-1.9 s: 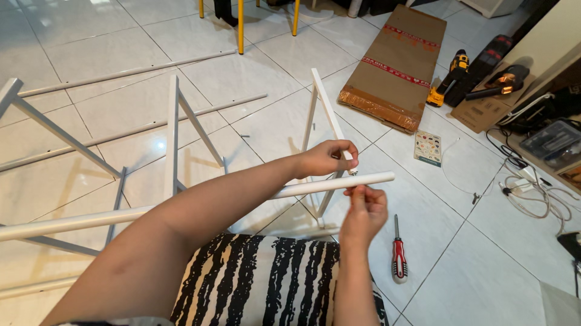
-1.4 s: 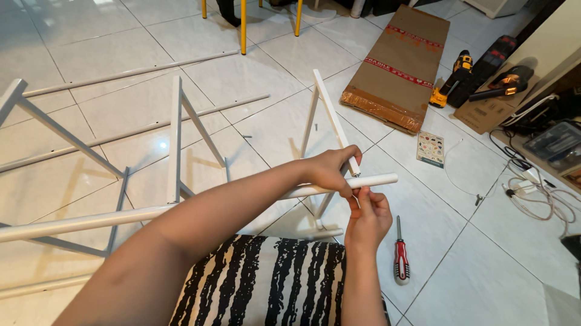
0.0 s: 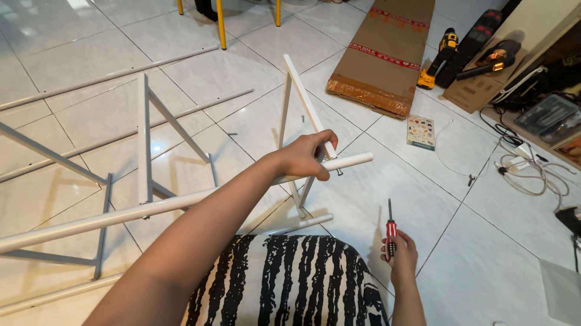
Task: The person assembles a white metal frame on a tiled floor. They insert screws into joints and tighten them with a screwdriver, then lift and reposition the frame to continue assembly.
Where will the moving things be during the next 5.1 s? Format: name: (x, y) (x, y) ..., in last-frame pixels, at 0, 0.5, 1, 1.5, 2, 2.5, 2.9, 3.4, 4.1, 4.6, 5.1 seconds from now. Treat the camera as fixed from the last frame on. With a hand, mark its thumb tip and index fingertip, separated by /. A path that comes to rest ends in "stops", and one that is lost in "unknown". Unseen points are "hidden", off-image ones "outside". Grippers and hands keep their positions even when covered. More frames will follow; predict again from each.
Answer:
screwdriver with red stars-and-stripes handle: (391, 231) (376, 244) (367, 244) (368, 239) (363, 242) (371, 234) (368, 235) (367, 233) (368, 231) stops
right hand: (392, 238)/(396, 230) (375, 261)/(389, 242) (368, 261)/(380, 247) (385, 258)/(389, 243) (370, 273)/(380, 264) (402, 259)/(394, 251) (373, 267)/(402, 260) (378, 271)/(398, 256) (386, 268)/(405, 256) (417, 271)/(409, 259) (384, 273)/(410, 266)

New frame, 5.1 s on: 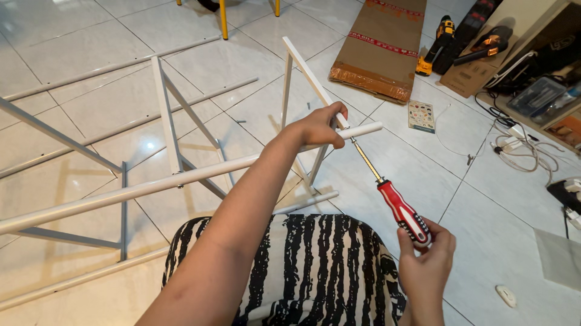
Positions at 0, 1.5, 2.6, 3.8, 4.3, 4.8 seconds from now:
screwdriver with red stars-and-stripes handle: (387, 189) (386, 188) (389, 184) (378, 178) stops
left hand: (338, 147)/(344, 120) (338, 146)/(343, 119) (335, 146)/(341, 120) (329, 138)/(335, 113) stops
right hand: (401, 229)/(423, 222) (403, 232)/(423, 218) (417, 216)/(422, 211) (401, 199)/(408, 199) (404, 205)/(408, 196) (388, 212)/(408, 199)

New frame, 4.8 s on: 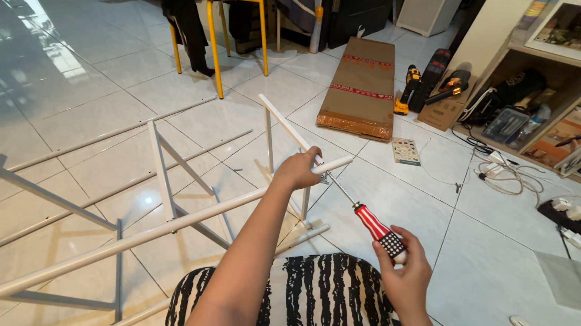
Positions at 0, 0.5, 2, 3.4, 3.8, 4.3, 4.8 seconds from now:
right hand: (377, 243)/(393, 228) (382, 243)/(384, 236) (368, 249)/(378, 242) (385, 232)/(374, 242) (367, 244)/(384, 229) (374, 241)/(377, 236) (383, 231)/(367, 243)

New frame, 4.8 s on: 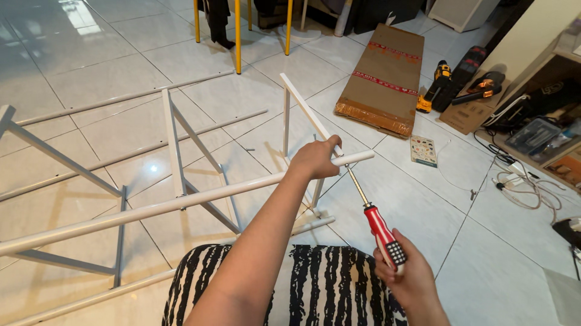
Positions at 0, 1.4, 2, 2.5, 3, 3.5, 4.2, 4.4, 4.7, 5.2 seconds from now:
screwdriver with red stars-and-stripes handle: (372, 214) (374, 209) (374, 209) (371, 212) (374, 208) (374, 207) (365, 207) (366, 212) (386, 211) (370, 212)
left hand: (331, 172)/(337, 147) (332, 172)/(336, 147) (332, 172)/(336, 147) (332, 174)/(336, 149) (333, 172)/(336, 147) (332, 172)/(337, 142) (329, 168)/(330, 137) (327, 168)/(330, 139) (327, 169)/(331, 145) (337, 169)/(340, 154)
right hand: (397, 232)/(379, 242) (380, 234)/(394, 223) (369, 234)/(394, 220) (393, 222)/(381, 234) (382, 236)/(401, 228) (378, 236)/(404, 220) (388, 223)/(370, 227) (379, 232)/(376, 229) (394, 232)/(385, 231) (380, 225)/(369, 229)

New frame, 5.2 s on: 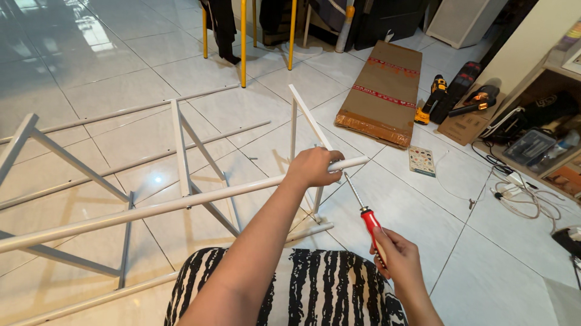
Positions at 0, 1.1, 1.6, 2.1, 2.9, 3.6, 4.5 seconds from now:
white metal rack frame: (187, 201) (189, 202) (189, 196) (158, 212) (168, 177) (171, 113) (213, 77)
screwdriver with red stars-and-stripes handle: (369, 217) (394, 250) (393, 256) (389, 250) (382, 239) hidden hidden
left hand: (337, 175)/(340, 161) (321, 180)/(327, 160) (311, 181)/(323, 160) (178, 212)/(160, 197) (230, 167)/(206, 168) (253, 96)/(230, 95) (166, 96)/(164, 87)
right hand: (378, 229)/(368, 234) (394, 257)/(402, 257) (386, 263)/(403, 251) (330, 177)/(321, 180) (295, 212)/(293, 215) (259, 210)/(259, 209) (317, 180)/(315, 182)

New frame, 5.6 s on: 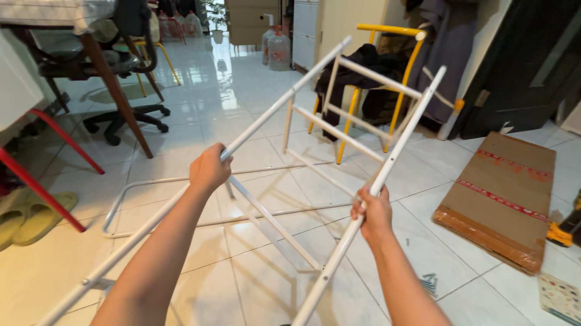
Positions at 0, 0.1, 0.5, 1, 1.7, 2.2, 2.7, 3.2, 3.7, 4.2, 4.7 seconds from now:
white metal rack frame: (268, 114) (257, 114) (231, 139) (225, 160) (223, 169) (219, 174) (210, 168) (184, 129) (236, 149) (263, 223) (272, 255)
left hand: (231, 158)/(226, 155) (223, 159)/(218, 156) (201, 181)/(197, 177) (195, 196)/(193, 194) (197, 205)/(193, 203) (178, 233)/(172, 215) (148, 236)/(141, 238) (141, 198)/(132, 205) (262, 221)/(258, 222) (355, 292)/(353, 285) (371, 304)/(378, 312)
right hand: (363, 189)/(372, 181) (358, 185)/(364, 178) (330, 192)/(336, 188) (318, 206)/(323, 204) (309, 208)/(316, 206) (297, 237)/(309, 229) (283, 242)/(290, 232) (290, 179)/(292, 178) (363, 133)/(365, 128) (367, 141)/(367, 133) (364, 166)/(360, 154)

